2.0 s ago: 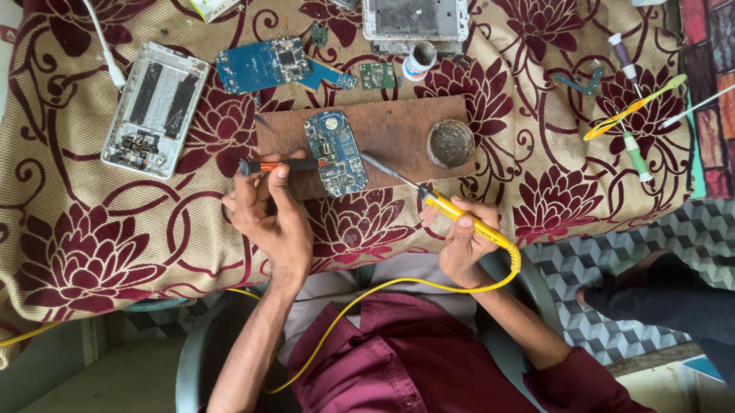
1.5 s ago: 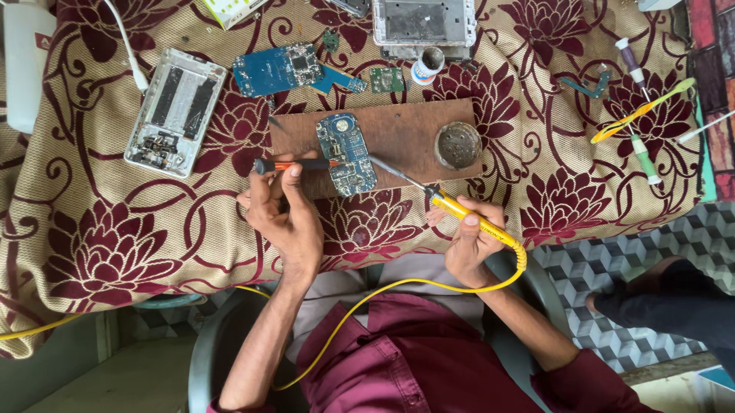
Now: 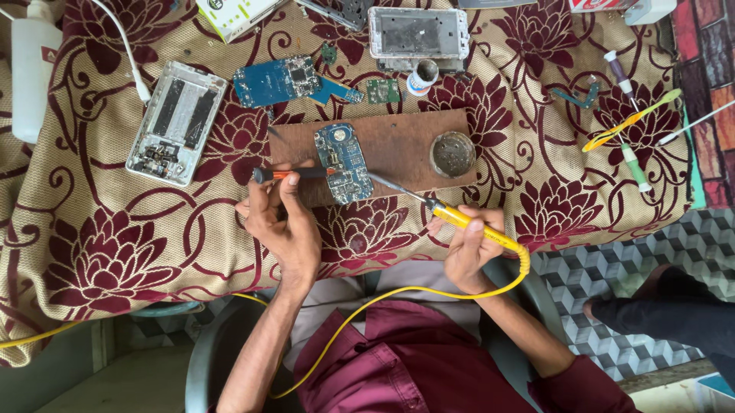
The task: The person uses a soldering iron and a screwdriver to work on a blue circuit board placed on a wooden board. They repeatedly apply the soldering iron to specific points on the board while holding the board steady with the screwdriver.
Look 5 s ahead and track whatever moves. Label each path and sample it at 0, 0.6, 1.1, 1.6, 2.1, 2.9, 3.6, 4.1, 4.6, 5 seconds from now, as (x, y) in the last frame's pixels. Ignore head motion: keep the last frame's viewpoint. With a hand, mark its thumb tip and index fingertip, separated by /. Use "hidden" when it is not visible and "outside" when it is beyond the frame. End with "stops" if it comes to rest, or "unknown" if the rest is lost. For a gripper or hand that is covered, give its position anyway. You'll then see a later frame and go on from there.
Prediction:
yellow soldering iron: (452, 215) (459, 215) (458, 202) (451, 201) (446, 202) (431, 204) (412, 153) (411, 152) (429, 167) (475, 189)
blue circuit board with rounded corners: (343, 163) (343, 163) (343, 163) (340, 146) (342, 146) (339, 145) (339, 145) (339, 145) (339, 145) (344, 153)
right hand: (475, 223)/(464, 211) (504, 208)/(479, 201) (497, 199)/(474, 196) (484, 201)/(464, 195) (481, 200)/(459, 196) (454, 199)/(451, 207) (420, 127)/(437, 156) (421, 125)/(442, 158) (453, 141)/(448, 166) (504, 171)/(480, 186)

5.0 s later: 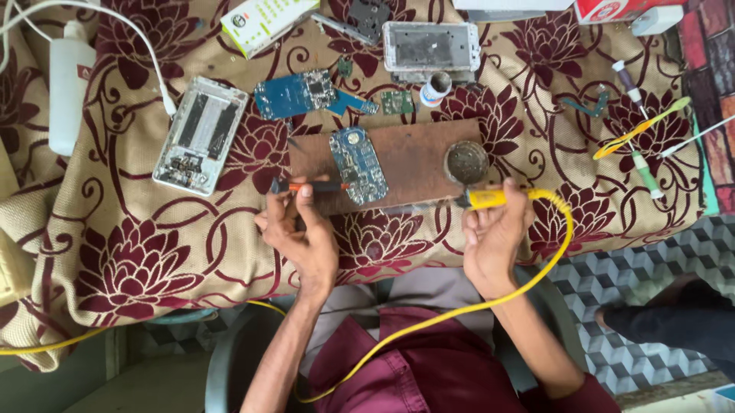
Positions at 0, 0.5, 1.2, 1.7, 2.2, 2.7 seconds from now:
yellow soldering iron: (485, 198) (479, 214) (464, 214) (460, 213) stops
right hand: (514, 182)/(490, 196) (515, 217)/(493, 205) (491, 222)/(473, 206) (484, 222)/(471, 204) (483, 222)/(474, 203) (478, 225)/(471, 205)

